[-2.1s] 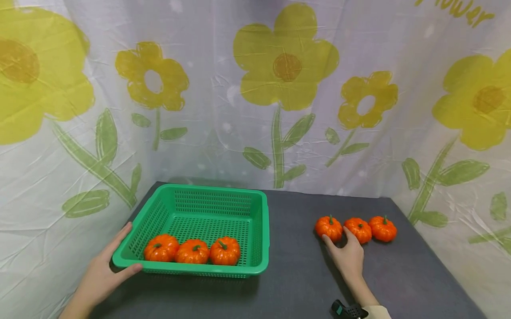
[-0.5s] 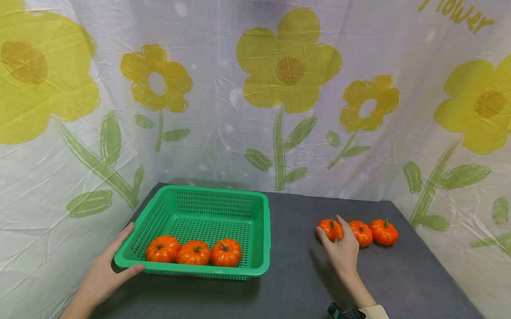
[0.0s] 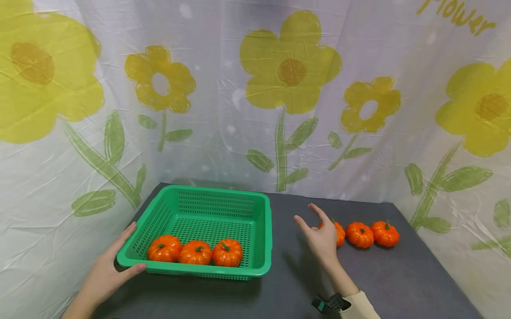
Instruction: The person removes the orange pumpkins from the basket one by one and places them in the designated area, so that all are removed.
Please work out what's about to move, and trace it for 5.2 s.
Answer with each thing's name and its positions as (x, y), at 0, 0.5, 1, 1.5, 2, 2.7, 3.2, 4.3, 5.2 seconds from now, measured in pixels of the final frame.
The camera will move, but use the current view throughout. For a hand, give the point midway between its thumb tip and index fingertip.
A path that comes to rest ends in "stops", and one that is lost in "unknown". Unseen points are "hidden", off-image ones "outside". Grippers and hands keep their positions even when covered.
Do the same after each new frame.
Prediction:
small orange pumpkin: (228, 253) (228, 253) (228, 253) (228, 253) (228, 253) (227, 253) (227, 253) (230, 239) (260, 205)
right hand: (297, 210) (270, 200) (250, 192) (233, 188) (210, 206) (220, 247) (223, 249) (229, 234) (260, 203)

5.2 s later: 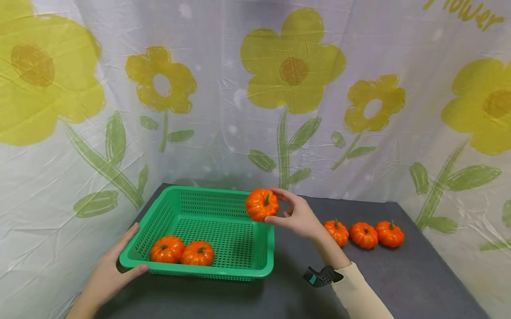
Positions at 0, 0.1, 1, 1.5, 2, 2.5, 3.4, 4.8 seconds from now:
small orange pumpkin: (262, 206) (268, 205) (297, 231) (305, 238) (306, 236) stops
right hand: (261, 204) (268, 203) (296, 229) (304, 236) (305, 235) (305, 232) (306, 229) (253, 195)

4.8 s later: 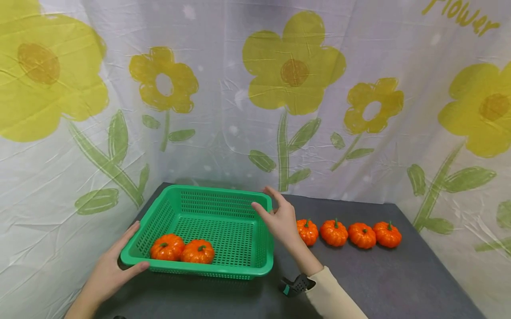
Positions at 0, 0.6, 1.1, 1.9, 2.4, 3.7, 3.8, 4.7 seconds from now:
small orange pumpkin: (198, 253) (198, 253) (198, 253) (198, 253) (198, 253) (197, 253) (196, 252) (204, 235)
right hand: (253, 194) (228, 189) (214, 187) (201, 225) (199, 246) (199, 249) (199, 249) (206, 233)

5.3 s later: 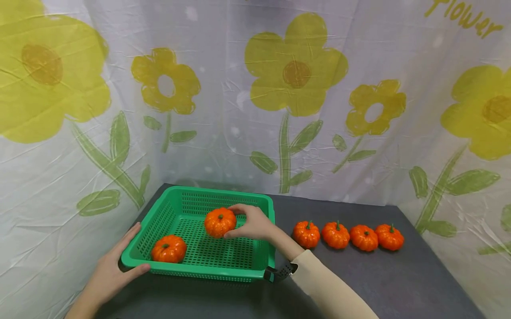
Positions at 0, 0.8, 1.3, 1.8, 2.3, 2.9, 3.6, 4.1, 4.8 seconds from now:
small orange pumpkin: (220, 222) (249, 218) (277, 220) (308, 231) (339, 238) (387, 248) (411, 266) stops
right hand: (221, 222) (250, 218) (277, 222) (308, 231) (338, 239) (384, 249) (410, 269) stops

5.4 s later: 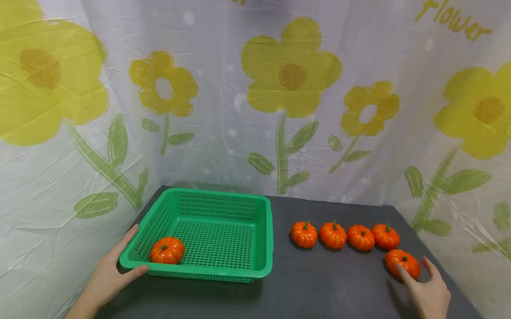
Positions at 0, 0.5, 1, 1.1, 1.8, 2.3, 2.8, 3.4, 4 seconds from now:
right hand: (408, 259) (370, 237) (316, 216) (304, 214) (247, 198) (217, 195) (199, 199) (175, 231) (172, 244)

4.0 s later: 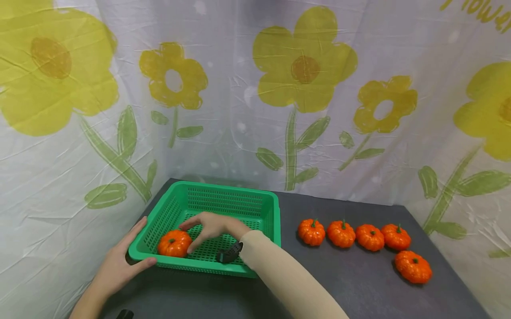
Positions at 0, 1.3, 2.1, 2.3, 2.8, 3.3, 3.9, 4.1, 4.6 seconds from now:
small orange pumpkin: (175, 245) (184, 231) (226, 214) (237, 216) (275, 220) (325, 235) (374, 261) (376, 264) (380, 264)
right hand: (179, 238) (186, 226) (227, 211) (238, 214) (275, 218) (327, 236) (374, 262) (377, 263) (382, 265)

